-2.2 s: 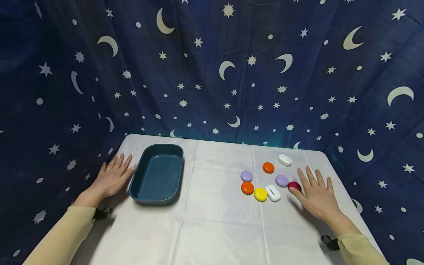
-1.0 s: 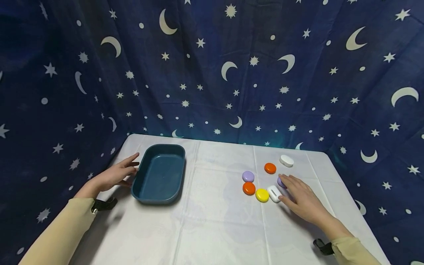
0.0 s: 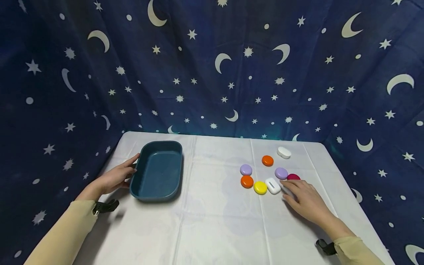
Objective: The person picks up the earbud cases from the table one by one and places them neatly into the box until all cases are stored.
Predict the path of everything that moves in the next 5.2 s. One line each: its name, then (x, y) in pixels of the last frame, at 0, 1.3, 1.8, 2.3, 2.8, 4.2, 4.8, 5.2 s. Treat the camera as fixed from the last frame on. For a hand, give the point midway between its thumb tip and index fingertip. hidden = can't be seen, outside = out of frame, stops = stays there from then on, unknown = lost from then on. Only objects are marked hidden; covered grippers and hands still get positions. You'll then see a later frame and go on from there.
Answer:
dark teal plastic box: (157, 171) (196, 176) (201, 176) stops
round magenta earbud case: (293, 179) (293, 179) (293, 179) (294, 179) (293, 179) (233, 162) (203, 168) (194, 173)
left hand: (138, 163) (177, 166) (182, 165) stops
right hand: (285, 191) (296, 176) (294, 180) (295, 181) (296, 181) (235, 164) (204, 170) (195, 175)

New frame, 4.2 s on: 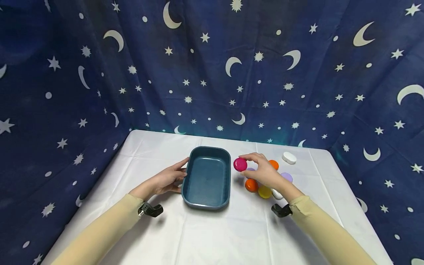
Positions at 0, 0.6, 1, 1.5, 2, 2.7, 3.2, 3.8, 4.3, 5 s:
round magenta earbud case: (240, 164) (209, 169) (200, 174) (199, 181) stops
right hand: (242, 166) (210, 171) (202, 176) (203, 169) (229, 162) (274, 163) (288, 173) (287, 177) stops

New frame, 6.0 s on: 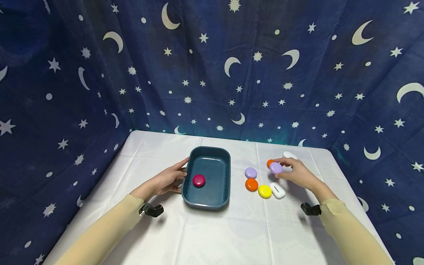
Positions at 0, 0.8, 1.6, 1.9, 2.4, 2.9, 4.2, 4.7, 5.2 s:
round lavender earbud case: (276, 168) (237, 166) (212, 172) (210, 176) (218, 183) stops
right hand: (277, 169) (238, 167) (212, 174) (211, 178) (213, 174) (229, 163) (275, 181) (277, 187) (281, 186)

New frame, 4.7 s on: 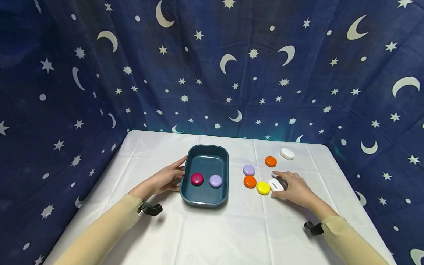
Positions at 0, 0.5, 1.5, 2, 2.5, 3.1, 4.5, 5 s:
white earbud case with dark marking: (276, 186) (276, 183) (276, 182) (269, 170) (241, 160) (214, 162) (209, 169) (209, 169)
right hand: (275, 184) (279, 183) (277, 184) (271, 172) (241, 163) (215, 164) (217, 160) (240, 154)

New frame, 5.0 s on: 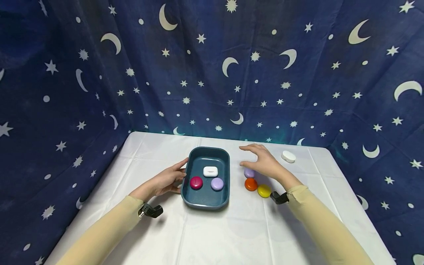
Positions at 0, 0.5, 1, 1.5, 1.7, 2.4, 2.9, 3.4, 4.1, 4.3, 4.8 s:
plain white oval earbud case: (288, 156) (288, 156) (288, 156) (288, 156) (288, 156) (288, 155) (288, 156) (288, 156) (288, 153) (286, 151) (265, 150)
right hand: (241, 156) (266, 157) (285, 157) (293, 155) (294, 156) (294, 156) (291, 157) (291, 157) (289, 155) (286, 152) (266, 150)

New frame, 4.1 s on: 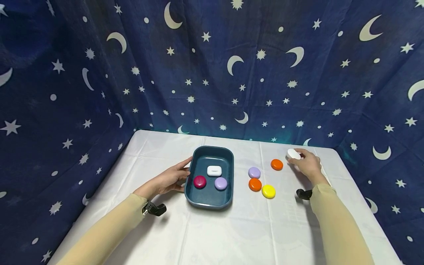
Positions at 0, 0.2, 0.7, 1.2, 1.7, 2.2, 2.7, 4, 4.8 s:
plain white oval earbud case: (294, 154) (291, 152) (270, 150) (247, 157) (227, 166) (214, 174) (211, 185) stops
right hand: (295, 155) (292, 152) (271, 150) (247, 158) (226, 168) (214, 178) (216, 170) (268, 154) (281, 159)

